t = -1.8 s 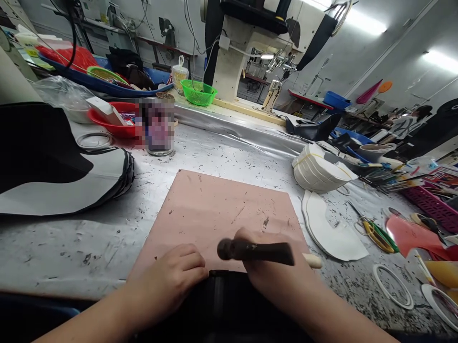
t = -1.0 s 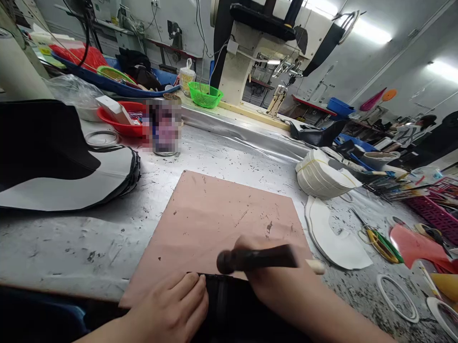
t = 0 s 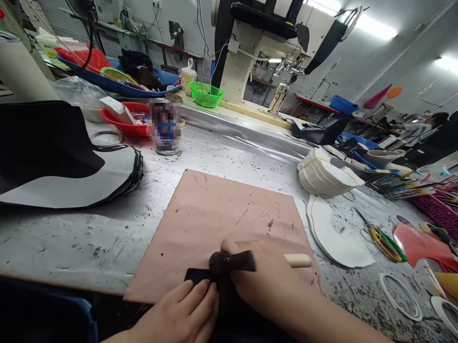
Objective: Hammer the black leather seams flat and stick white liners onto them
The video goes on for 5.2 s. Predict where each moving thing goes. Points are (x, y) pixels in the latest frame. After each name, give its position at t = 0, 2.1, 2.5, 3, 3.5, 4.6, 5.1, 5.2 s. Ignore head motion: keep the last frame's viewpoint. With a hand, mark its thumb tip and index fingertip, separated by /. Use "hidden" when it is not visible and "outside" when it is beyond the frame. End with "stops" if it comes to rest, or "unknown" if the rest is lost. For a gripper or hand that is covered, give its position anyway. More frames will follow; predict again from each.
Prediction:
hammer with wooden handle: (247, 261) (429, 318) (431, 312) stops
black leather shoe upper: (233, 313) hidden (254, 214) hidden hidden (295, 211) stops
white U-shaped liner: (333, 240) (333, 240) (333, 240) (333, 240) (327, 212) (332, 224) (269, 259) (267, 257)
right hand: (234, 260)/(230, 269) (404, 289)/(404, 271) (284, 282)/(283, 248) (314, 231)/(316, 222) (330, 241)/(337, 233) (392, 255)/(332, 229) (291, 271)/(293, 277) (291, 269)/(297, 276)

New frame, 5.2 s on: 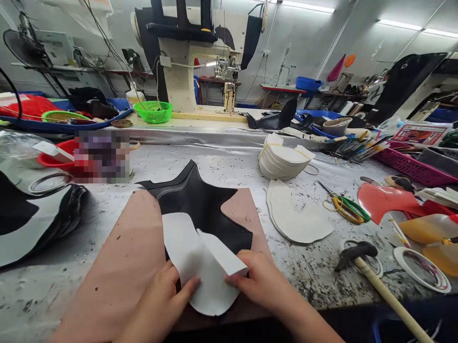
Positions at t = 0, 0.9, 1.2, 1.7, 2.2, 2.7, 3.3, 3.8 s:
black leather shoe upper: (199, 219) (199, 219) (199, 219) (199, 219) (199, 219) (199, 219) (187, 222) (184, 219)
white U-shaped liner: (206, 271) (203, 273) (201, 262) (196, 255) (204, 274) (209, 279) stops
left hand: (199, 273)/(199, 276) (196, 295)/(201, 289) (230, 314)/(235, 275) (225, 264)/(235, 258) (197, 258)/(188, 230) (196, 257)/(198, 237) (208, 291)/(206, 252) (220, 260)/(223, 242)
right hand: (228, 277)/(234, 283) (230, 276)/(225, 249) (239, 235)/(235, 228) (239, 231)/(228, 222) (209, 285)/(214, 237) (232, 261)/(220, 253) (229, 236)/(218, 230) (222, 224)/(218, 226)

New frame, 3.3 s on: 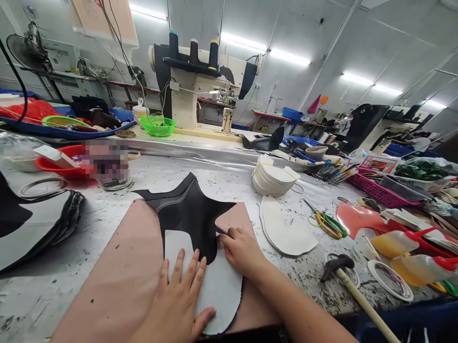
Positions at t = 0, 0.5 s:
left hand: (208, 303)/(206, 263) (221, 270)/(223, 252)
right hand: (229, 247)/(218, 241) (223, 236)/(218, 238)

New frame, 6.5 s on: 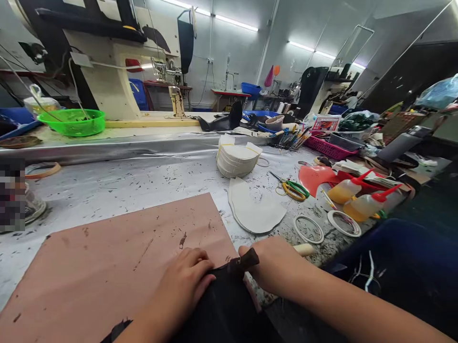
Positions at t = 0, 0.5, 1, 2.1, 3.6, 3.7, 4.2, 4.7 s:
hammer with wooden handle: (254, 259) (251, 248) (244, 249) (242, 257) (191, 286) (187, 293) (183, 294) (177, 300)
black leather shoe upper: (218, 313) (221, 316) (224, 311) (216, 324) outside outside outside outside
left hand: (209, 270)/(212, 274) (207, 276)/(213, 282) (206, 275)/(214, 283) (201, 282)/(210, 288) outside outside outside outside
right hand: (254, 262)/(247, 265) (249, 249)/(243, 255) (241, 253)/(238, 257) (237, 263)/(234, 267) (190, 297)/(187, 306) (185, 304)/(181, 313) (175, 302)/(169, 313) (169, 308)/(162, 321)

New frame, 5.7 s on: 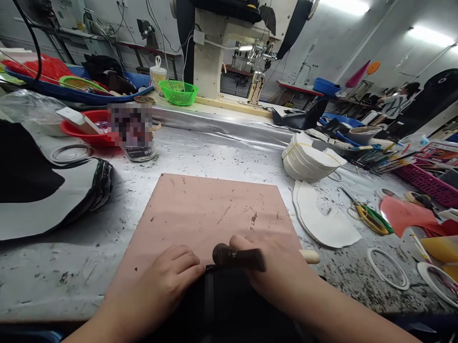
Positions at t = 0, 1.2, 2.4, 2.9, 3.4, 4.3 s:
hammer with wooden handle: (250, 257) (237, 248) (208, 263) (234, 251) (233, 268) (257, 278)
black leather shoe upper: (233, 308) (218, 308) (216, 313) (221, 310) (224, 311) (231, 314)
left hand: (193, 269)/(207, 275) (188, 273)/(193, 281) (176, 319)/(192, 302) (193, 322)/(203, 307) unknown
right hand: (244, 254)/(237, 263) (229, 252)/(222, 260) (210, 256)/(204, 262) (220, 254)/(215, 265) (233, 270)/(227, 278) (250, 270)/(247, 282)

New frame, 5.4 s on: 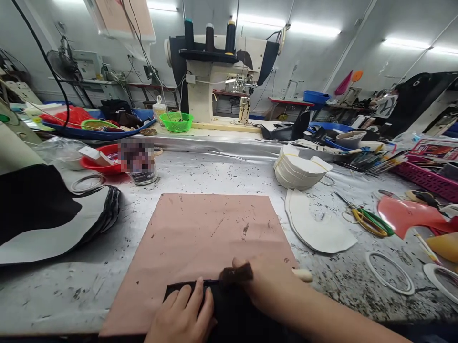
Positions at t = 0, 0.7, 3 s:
hammer with wooden handle: (247, 273) (304, 287) (439, 277)
black leather shoe upper: (236, 314) (251, 313) (248, 217)
left hand: (202, 307)/(209, 291) (208, 302)/(215, 294) (311, 274)/(315, 260)
right hand: (250, 271)/(243, 277) (295, 285)/(289, 291) (315, 242)/(315, 231)

